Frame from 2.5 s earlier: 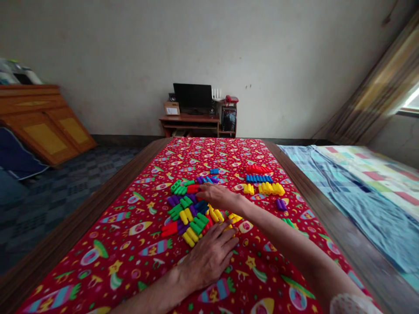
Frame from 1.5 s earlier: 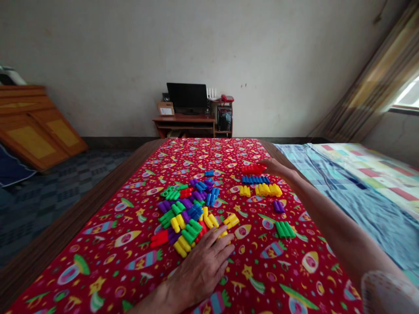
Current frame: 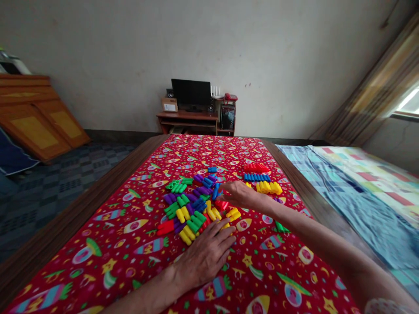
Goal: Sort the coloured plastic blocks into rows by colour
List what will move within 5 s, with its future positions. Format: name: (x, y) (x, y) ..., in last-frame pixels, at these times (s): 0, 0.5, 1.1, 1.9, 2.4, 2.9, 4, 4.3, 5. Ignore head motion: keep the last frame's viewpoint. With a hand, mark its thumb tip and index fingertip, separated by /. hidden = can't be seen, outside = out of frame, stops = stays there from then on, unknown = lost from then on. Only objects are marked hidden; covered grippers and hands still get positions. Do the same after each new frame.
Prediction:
red plastic block: (222, 205) (225, 202) (261, 161) (259, 165) (260, 166) hidden hidden hidden hidden
yellow plastic block: (227, 227) (227, 227) (227, 227) (227, 227) (227, 227) hidden (228, 203) (258, 182) (258, 185)
left hand: (227, 249)/(238, 241) (226, 248)/(238, 240) (224, 247)/(238, 240) (225, 249)/(238, 241) (224, 244)/(235, 241) (205, 216)/(212, 216) (206, 210)/(207, 206) (207, 213)/(213, 212) (206, 215)/(214, 217)
right hand: (220, 200)/(219, 198) (228, 204)/(221, 203) (265, 163)/(254, 159) (261, 167)/(254, 164) (226, 198)/(225, 200) unknown

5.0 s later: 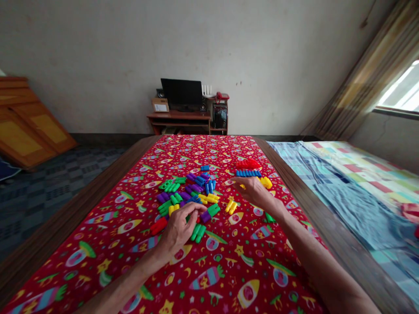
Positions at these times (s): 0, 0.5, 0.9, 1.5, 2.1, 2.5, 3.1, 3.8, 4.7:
green plastic block: (213, 210) (217, 210) (211, 210) (228, 195) (254, 211) (262, 217) stops
purple plastic block: (205, 216) (209, 210) (198, 210) (196, 206) hidden hidden (214, 226) (214, 223) (257, 195)
left hand: (198, 211)/(206, 213) (197, 211)/(206, 212) (203, 211)/(200, 207) (200, 208)/(200, 205) (214, 228)/(218, 227) (214, 228)/(218, 227) (215, 228)/(210, 221) (214, 226)/(212, 232) (212, 231)/(219, 235)
right hand: (237, 190)/(230, 188) (213, 217)/(214, 211) (208, 215)/(204, 204) (235, 193)/(228, 195) (255, 211)/(254, 211) (259, 221)/(256, 221) (218, 226)/(209, 222) (220, 226)/(213, 217) (261, 197)/(254, 200)

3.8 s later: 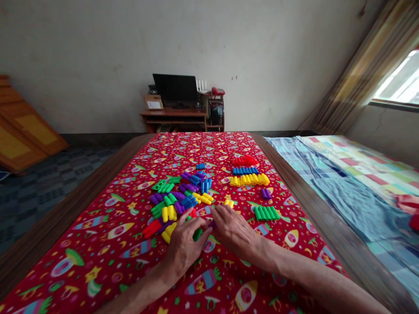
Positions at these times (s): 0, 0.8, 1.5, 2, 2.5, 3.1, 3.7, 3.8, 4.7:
purple plastic block: (209, 225) (254, 193) stops
yellow plastic block: (229, 204) (229, 204) (227, 206) (230, 207) (230, 206) (256, 178) (258, 175) (248, 178) (254, 169)
left hand: (210, 227)/(208, 234) (208, 233)/(216, 236) (208, 234)/(216, 239) stops
right hand: (216, 227)/(208, 218) (258, 194)/(251, 198) (227, 214)/(223, 211) (228, 215)/(230, 209) (226, 217)/(227, 212) (251, 185)/(244, 176) (254, 177)/(247, 171) (245, 180)/(240, 176) (256, 174)/(247, 167)

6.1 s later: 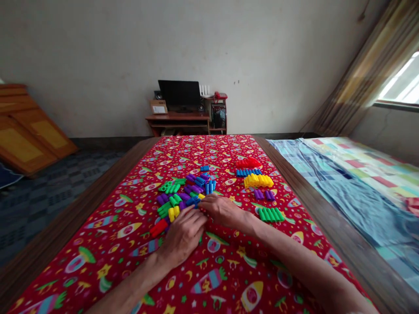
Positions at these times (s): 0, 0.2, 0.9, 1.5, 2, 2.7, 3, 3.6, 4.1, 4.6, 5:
yellow plastic block: (213, 202) (213, 202) hidden hidden hidden (220, 207) stops
blue plastic block: (192, 201) (192, 201) (192, 201) (196, 204) (202, 208) (206, 205) (240, 165) (239, 173) stops
blue plastic block: (197, 206) (197, 206) (197, 206) (197, 206) (202, 216) (208, 210) (240, 171) (244, 173) stops
blue plastic block: (208, 188) (208, 188) (208, 188) (208, 188) (208, 188) (208, 188) (208, 188) (208, 188) (203, 193) (195, 199) (202, 217)
left hand: (203, 221)/(208, 223) (197, 210)/(203, 207) (190, 207)/(187, 213) (191, 207)/(191, 200) (206, 218)/(204, 207) (203, 210)/(206, 228) (209, 216)/(212, 222) (209, 216)/(212, 223) (210, 220)/(214, 227) (196, 203)/(197, 208) (202, 210)/(199, 221)
right hand: (207, 210)/(203, 211) (212, 208)/(206, 200) unknown

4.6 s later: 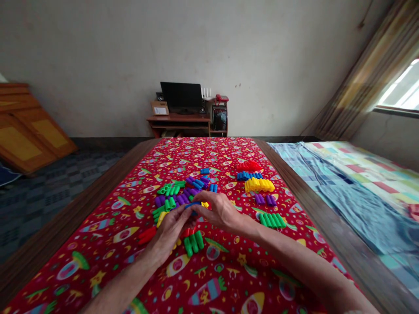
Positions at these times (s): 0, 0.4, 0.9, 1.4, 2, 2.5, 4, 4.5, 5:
blue plastic block: (194, 206) (202, 225) (252, 165) (252, 175) hidden hidden hidden hidden hidden
blue plastic block: (213, 188) (213, 188) (213, 188) (213, 188) (213, 188) (213, 188) (258, 164) (259, 173) hidden
left hand: (196, 209)/(197, 213) (201, 216)/(198, 226) (200, 212)/(203, 220) (202, 215)/(204, 222) (202, 215)/(204, 223) (202, 215)/(204, 223) (206, 221)/(208, 224) stops
right hand: (192, 209)/(189, 204) (202, 234)/(180, 221) (252, 171)/(249, 168) (251, 175)/(251, 176) (245, 176)/(243, 175) (225, 181)/(224, 182) (257, 169)/(256, 166) (259, 177)/(257, 175) (238, 170)/(237, 174)

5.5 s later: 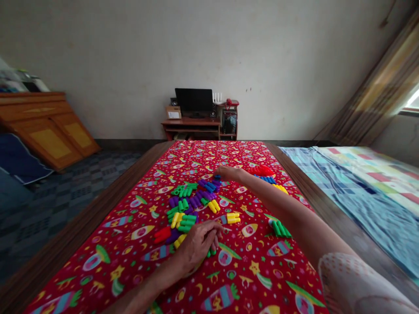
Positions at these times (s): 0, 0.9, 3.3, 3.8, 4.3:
blue plastic block: (217, 176) (271, 179) hidden hidden hidden
blue plastic block: (209, 187) (209, 187) (262, 177) (266, 178) (266, 178)
left hand: (217, 230)/(223, 236) (218, 232)/(224, 239) (176, 200)/(182, 198) stops
right hand: (219, 179)/(215, 180) (270, 173)/(270, 175) (266, 179)/(258, 175) (231, 180)/(229, 181) (220, 189)/(219, 186)

